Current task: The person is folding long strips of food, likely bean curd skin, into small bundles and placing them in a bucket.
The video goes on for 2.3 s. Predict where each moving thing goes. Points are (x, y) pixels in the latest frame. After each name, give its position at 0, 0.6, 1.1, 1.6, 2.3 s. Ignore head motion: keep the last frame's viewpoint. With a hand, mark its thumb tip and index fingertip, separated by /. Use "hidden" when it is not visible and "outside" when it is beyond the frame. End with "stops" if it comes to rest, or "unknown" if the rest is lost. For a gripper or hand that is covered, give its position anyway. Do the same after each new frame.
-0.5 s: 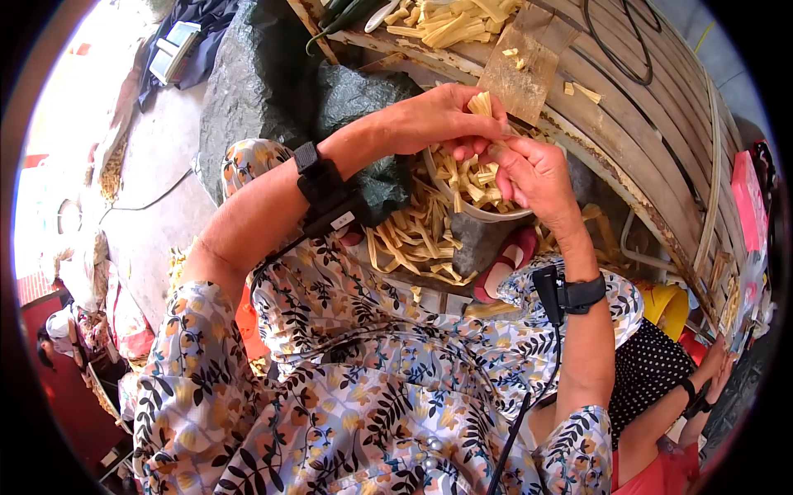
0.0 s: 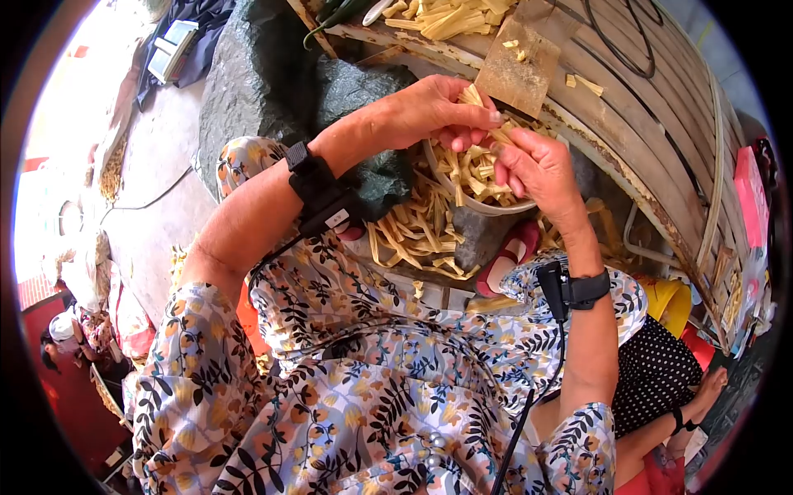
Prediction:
yellow bean curd skin strip bundle: (483, 111) (523, 118) stops
left hand: (497, 115)/(492, 123) (497, 123)/(501, 122) (501, 112)/(515, 107) (510, 122)/(530, 115) (519, 113)/(517, 106)
right hand: (501, 152)/(493, 150) (549, 120)/(532, 104) (541, 121)/(530, 110) (539, 126)/(525, 121) (530, 122)/(522, 117)

